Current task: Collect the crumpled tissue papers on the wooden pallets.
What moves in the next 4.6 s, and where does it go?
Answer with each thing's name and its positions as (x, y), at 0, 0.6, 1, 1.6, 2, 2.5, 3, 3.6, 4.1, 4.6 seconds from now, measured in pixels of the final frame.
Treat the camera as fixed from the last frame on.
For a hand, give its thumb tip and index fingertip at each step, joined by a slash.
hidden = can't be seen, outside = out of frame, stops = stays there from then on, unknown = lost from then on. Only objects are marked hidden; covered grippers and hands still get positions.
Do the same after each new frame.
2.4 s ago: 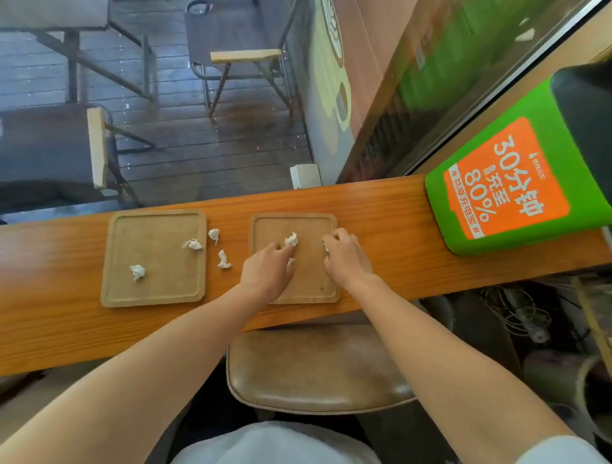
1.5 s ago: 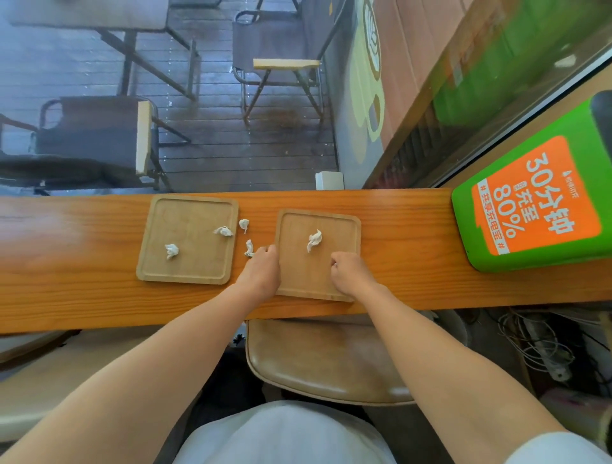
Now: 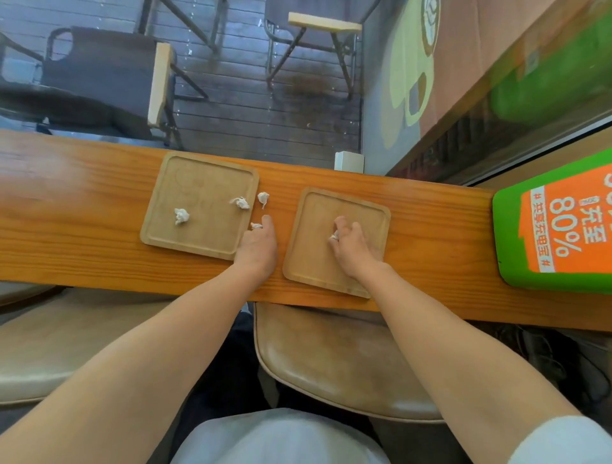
left hand: (265, 239)/(267, 225) (278, 253)/(268, 251) (245, 243)/(253, 240) (248, 211)/(238, 202) (247, 200)/(237, 197) (244, 203)/(232, 213) (210, 228)/(207, 226) (192, 210)/(176, 199) (192, 227)/(186, 231) (277, 247)/(263, 256)
right hand: (332, 235)/(335, 228) (334, 243)/(337, 250) (318, 223)/(322, 231) (282, 207)/(280, 217) (263, 192)/(264, 187) (264, 196)/(269, 200) (267, 214)/(265, 214) (255, 227)/(264, 248) (295, 261)/(293, 280) (337, 282)/(336, 301)

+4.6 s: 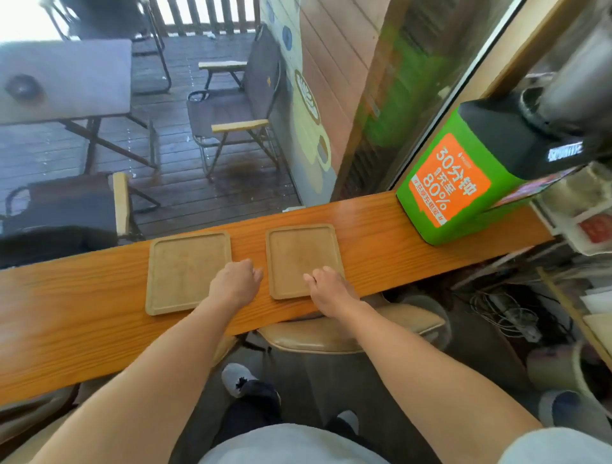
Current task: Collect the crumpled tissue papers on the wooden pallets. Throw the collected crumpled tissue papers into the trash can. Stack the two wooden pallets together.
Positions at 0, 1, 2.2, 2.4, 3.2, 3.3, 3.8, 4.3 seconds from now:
left hand: (259, 266)/(251, 278) (519, 344)/(497, 344) (422, 325)/(420, 330) (417, 326)/(413, 325) (445, 331)/(441, 328) (456, 336)/(452, 331) (458, 331)/(451, 330) (330, 285)/(326, 280)
right hand: (308, 272)/(314, 288) (579, 369)/(568, 379) (434, 329)/(435, 328) (424, 333)/(424, 327) (471, 336)/(469, 337) (483, 341)/(481, 345) (469, 333)/(474, 337) (376, 277)/(377, 278)

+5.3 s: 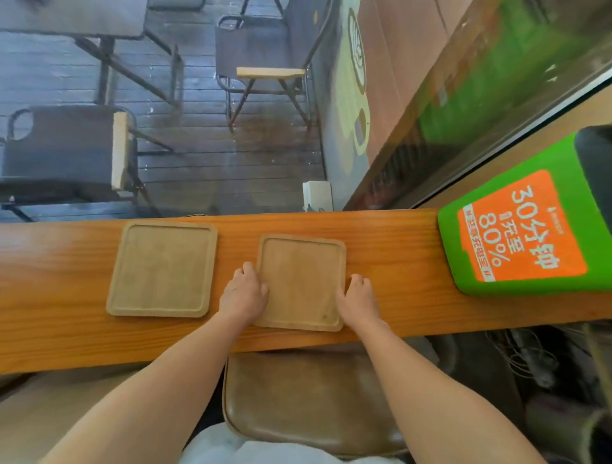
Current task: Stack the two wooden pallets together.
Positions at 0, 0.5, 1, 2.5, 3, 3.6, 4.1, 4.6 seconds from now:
square wooden tray with dark spot: (300, 283) (299, 284) (293, 293) (182, 268) (183, 269) (185, 272) (191, 276) (249, 274)
square wooden tray: (164, 269) (164, 269) (164, 269) hidden hidden (169, 275) (174, 281) (235, 287)
left hand: (263, 280)/(256, 277) (269, 280)/(256, 292) (257, 280)/(241, 288) (131, 255)/(120, 264) (123, 265)/(117, 265) (121, 268)/(122, 276) (124, 263)/(136, 269) (190, 251)/(201, 260)
right hand: (339, 282)/(352, 277) (333, 280)/(341, 283) (321, 280)/(344, 288) (197, 260)/(225, 259) (199, 267)/(220, 263) (208, 270)/(221, 273) (210, 274)/(215, 281) (285, 297)/(275, 295)

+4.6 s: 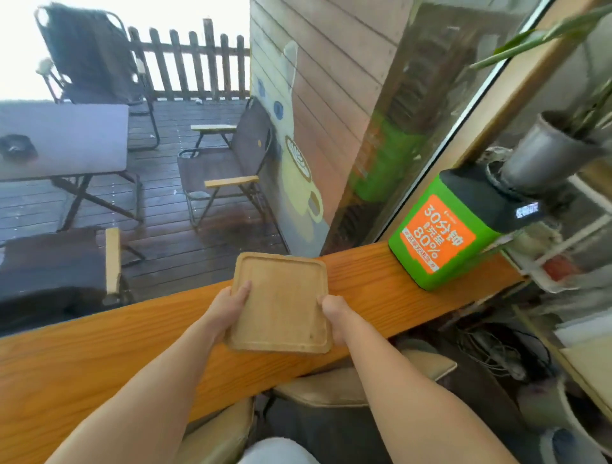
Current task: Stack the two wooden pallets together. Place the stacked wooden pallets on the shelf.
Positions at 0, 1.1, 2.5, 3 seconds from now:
square wooden tray with dark spot: (280, 302) outside outside (610, 173)
square wooden tray: (279, 305) outside outside outside
left hand: (250, 279)/(249, 294) outside/(585, 368) outside (605, 173)/(592, 177)
right hand: (318, 299)/(308, 305) outside outside outside/(609, 169)

